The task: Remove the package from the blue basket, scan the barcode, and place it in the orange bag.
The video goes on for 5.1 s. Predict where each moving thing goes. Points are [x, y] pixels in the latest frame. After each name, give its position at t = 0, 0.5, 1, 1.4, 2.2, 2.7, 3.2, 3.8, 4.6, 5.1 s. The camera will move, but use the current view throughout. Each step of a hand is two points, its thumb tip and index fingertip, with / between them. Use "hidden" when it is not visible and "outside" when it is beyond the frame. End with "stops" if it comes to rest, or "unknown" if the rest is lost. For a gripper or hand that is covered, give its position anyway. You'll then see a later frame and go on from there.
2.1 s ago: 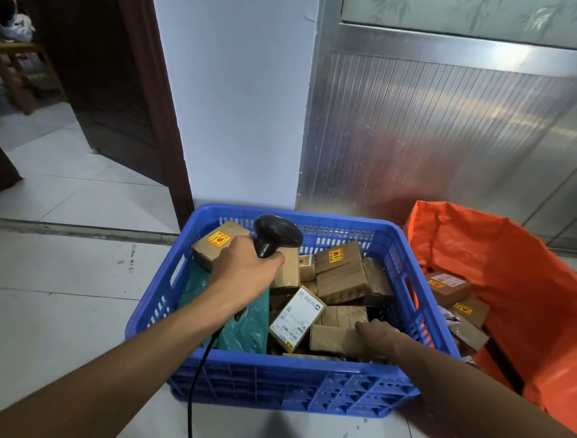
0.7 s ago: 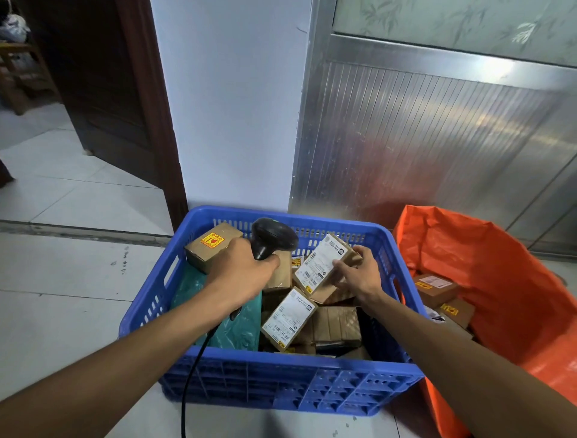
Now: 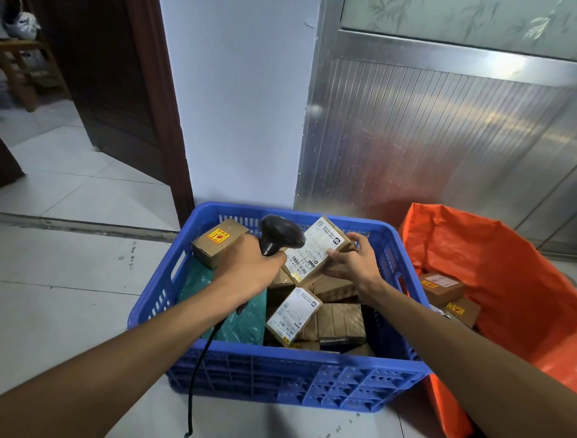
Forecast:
black handheld barcode scanner: [279, 235] [281, 237] [284, 244] [286, 247] [285, 247] [287, 249] [289, 250] [288, 249] [276, 246] [274, 246]
small cardboard box with white label: [316, 249] [316, 249] [321, 246] [322, 247] [331, 257] [410, 234] [464, 300] hidden hidden hidden
left hand: [283, 252]/[272, 264] [284, 256]/[274, 266] [285, 261]/[277, 269] [286, 264]/[276, 275] [285, 265]/[275, 274] [286, 268]/[275, 275] [289, 267]/[278, 275] [289, 267]/[278, 275] [276, 265]/[264, 271] [275, 264]/[262, 271]
right hand: [328, 255]/[341, 239] [329, 255]/[341, 239] [334, 250]/[347, 239] [335, 252]/[346, 241] [352, 246]/[362, 259] [436, 235]/[427, 248] [491, 301]/[488, 316] [465, 300]/[464, 305] [305, 313]/[304, 304] [302, 310]/[311, 297]

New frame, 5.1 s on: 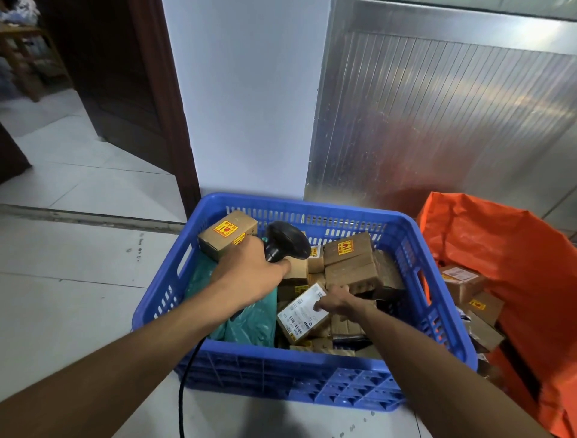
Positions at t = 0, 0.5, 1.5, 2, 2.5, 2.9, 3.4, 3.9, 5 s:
black handheld barcode scanner: [286, 242] [292, 244] [308, 234] [300, 234] [303, 238] [303, 239] [303, 242] [296, 237] [308, 242]
small cardboard box with white label: [304, 312] [303, 324] [345, 288] [347, 270] [344, 281] [344, 285] [343, 285] [364, 271] [521, 315]
left hand: [287, 262]/[273, 269] [293, 265]/[279, 271] [309, 256]/[301, 268] [305, 257]/[297, 271] [306, 262]/[297, 275] [306, 264]/[298, 276] [305, 266]/[295, 278] [300, 259]/[288, 273] [310, 264]/[298, 274]
right hand: [314, 308]/[323, 292] [315, 314]/[323, 308] [358, 293]/[362, 296] [353, 276]/[367, 263] [349, 279]/[361, 273] [350, 280]/[360, 274] [357, 287]/[362, 286] [375, 279]/[379, 278] [516, 312]/[511, 313]

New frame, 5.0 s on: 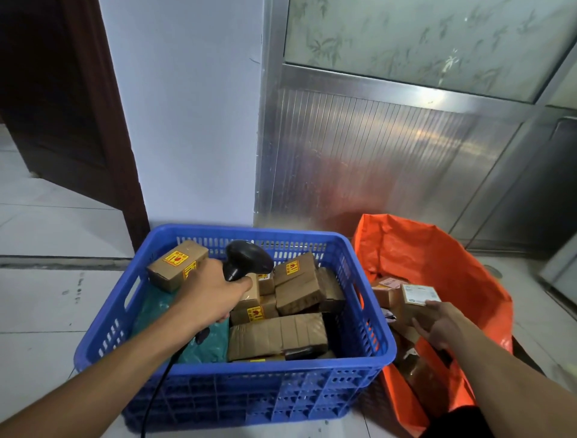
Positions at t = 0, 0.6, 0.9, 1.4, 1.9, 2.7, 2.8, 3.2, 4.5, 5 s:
black handheld barcode scanner: [246, 259] [248, 262] [249, 263] [253, 263] [244, 260] [255, 265] [255, 265] [257, 266] [262, 268] [246, 250]
small cardboard box with white label: [419, 304] [428, 312] [419, 313] [421, 296] stops
small taped cardboard box with white label: [298, 293] [298, 293] [298, 293] [298, 293] [298, 293] [286, 281] [287, 283] [285, 288] [286, 260] [271, 247]
left hand: [249, 278]/[239, 287] [250, 279]/[243, 284] [249, 281]/[244, 285] [253, 283]/[244, 292] [245, 277]/[239, 283] [259, 281]/[248, 289] [258, 281]/[248, 289] [260, 284]/[248, 291] [266, 285]/[254, 289] [252, 265]/[244, 275]
right hand: [419, 304]/[419, 306] [429, 308]/[429, 315] [428, 309]/[421, 309] [367, 288]/[364, 291] [318, 297]/[323, 298] [304, 295]/[319, 299] [302, 297]/[329, 293] [314, 315]/[316, 300] [312, 276]/[314, 248] [296, 259]/[301, 241]

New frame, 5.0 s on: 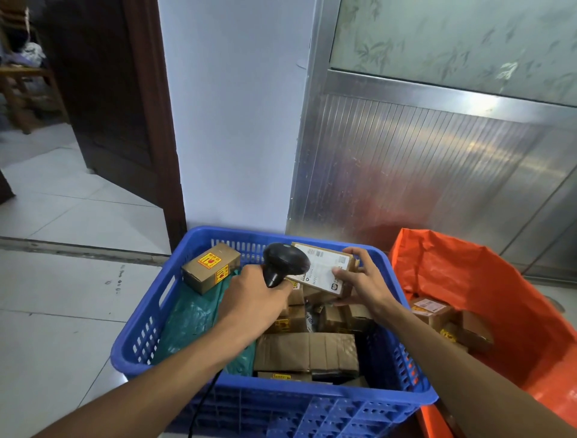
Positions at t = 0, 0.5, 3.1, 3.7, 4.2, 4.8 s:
black handheld barcode scanner: [284, 262] [279, 260] [298, 274] [295, 269] [276, 266] [268, 263]
small taped cardboard box with white label: [322, 269] [315, 269] [453, 336] [464, 349] [473, 361] [473, 361]
left hand: [289, 278]/[280, 289] [285, 278]/[278, 288] [302, 291]/[293, 307] [299, 286]/[291, 299] [279, 284]/[270, 298] [273, 281]/[264, 293]
right hand: [333, 273]/[339, 254] [324, 275]/[330, 254] [456, 335]/[451, 338] [397, 300]/[389, 299] [284, 346]/[280, 329] [296, 382]/[294, 364]

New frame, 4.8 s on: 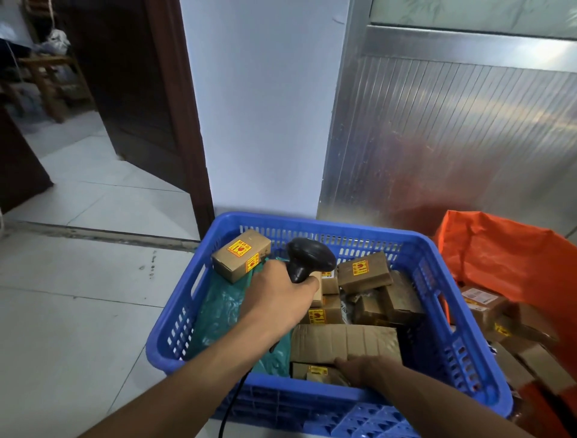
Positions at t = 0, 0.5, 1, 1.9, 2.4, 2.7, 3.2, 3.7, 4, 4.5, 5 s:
black handheld barcode scanner: [309, 257] [306, 258] [308, 260] [309, 260] [319, 260] [327, 263] [334, 266] [333, 258] [315, 257] [333, 268] [322, 262]
thick cardboard box with white label: [330, 378] [332, 378] [332, 380] [330, 351] [343, 305] [364, 278] [398, 259] [390, 270] [388, 271] [383, 270] [374, 272]
left hand: [316, 279]/[306, 292] [311, 279]/[303, 292] [312, 280]/[305, 294] [314, 281]/[305, 292] [323, 282]/[311, 290] [330, 285]/[319, 296] [338, 290]/[326, 309] [340, 282]/[323, 312] [325, 282]/[305, 314] [343, 290]/[324, 328] [331, 288]/[309, 321]
right hand: [336, 379]/[332, 359] [345, 388]/[331, 366] [342, 378]/[342, 371] [334, 330]/[337, 349] [352, 281]/[336, 300] [375, 262]/[360, 277] [420, 245]/[404, 255] [414, 249]/[395, 259] [417, 246]/[396, 256] [405, 247]/[389, 260] [395, 252]/[379, 261]

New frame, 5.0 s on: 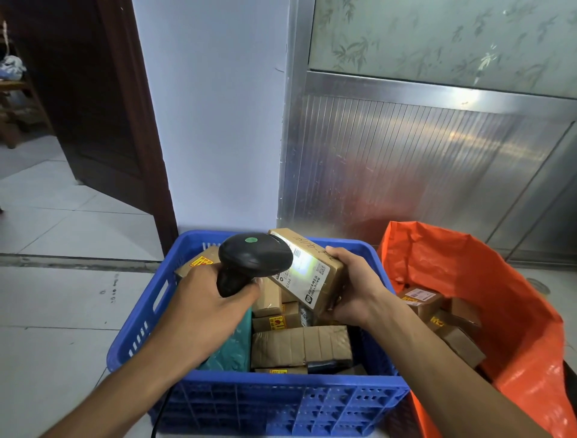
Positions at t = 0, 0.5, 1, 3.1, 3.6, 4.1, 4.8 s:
black handheld barcode scanner: [252, 258] [253, 261] [248, 261] [259, 265] [263, 267] [261, 265] [245, 258]
left hand: [259, 277]/[241, 302] [260, 279]/[241, 304] [257, 279]/[240, 305] [266, 286]/[249, 304] [273, 285]/[257, 302] [270, 283]/[253, 304] [253, 277]/[238, 293]

